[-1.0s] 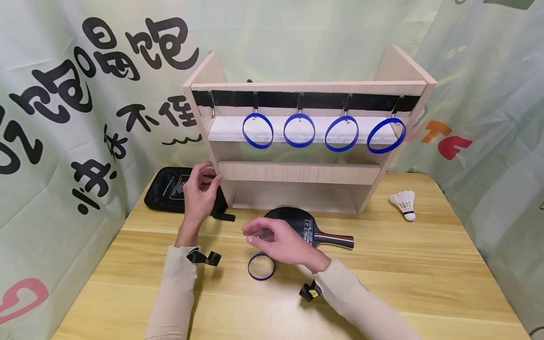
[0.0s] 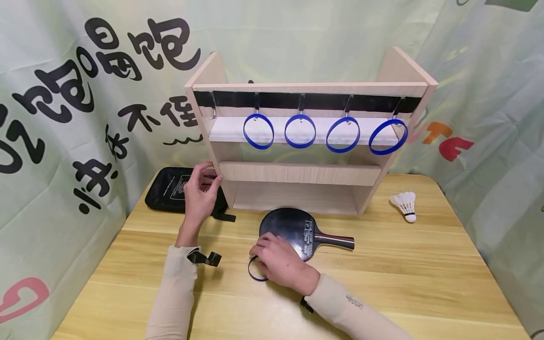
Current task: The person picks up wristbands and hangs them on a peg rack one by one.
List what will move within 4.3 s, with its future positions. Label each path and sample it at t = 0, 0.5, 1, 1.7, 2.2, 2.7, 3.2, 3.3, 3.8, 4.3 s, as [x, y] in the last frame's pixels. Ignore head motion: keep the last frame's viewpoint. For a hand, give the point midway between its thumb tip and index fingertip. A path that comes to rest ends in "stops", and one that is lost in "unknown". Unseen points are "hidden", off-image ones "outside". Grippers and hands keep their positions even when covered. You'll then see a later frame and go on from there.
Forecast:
blue silicone wristband: [259, 268] [259, 268] [255, 277] [241, 270] [223, 233] [213, 194] [209, 163] [210, 154] [206, 136] [205, 135]
right hand: [259, 260] [262, 259] [258, 267] [250, 264] [237, 229] [230, 195] [226, 169] [225, 162] [221, 143] [219, 142]

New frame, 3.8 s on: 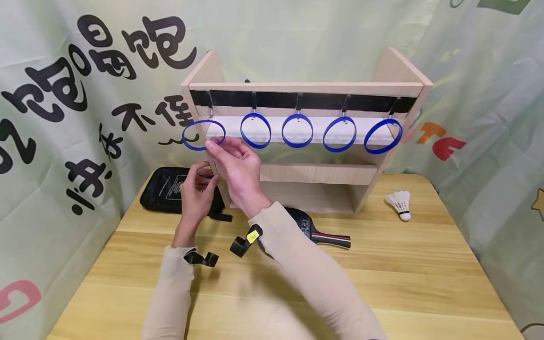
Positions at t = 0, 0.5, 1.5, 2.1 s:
right hand: [218, 142] [217, 142] [223, 148] [223, 154]

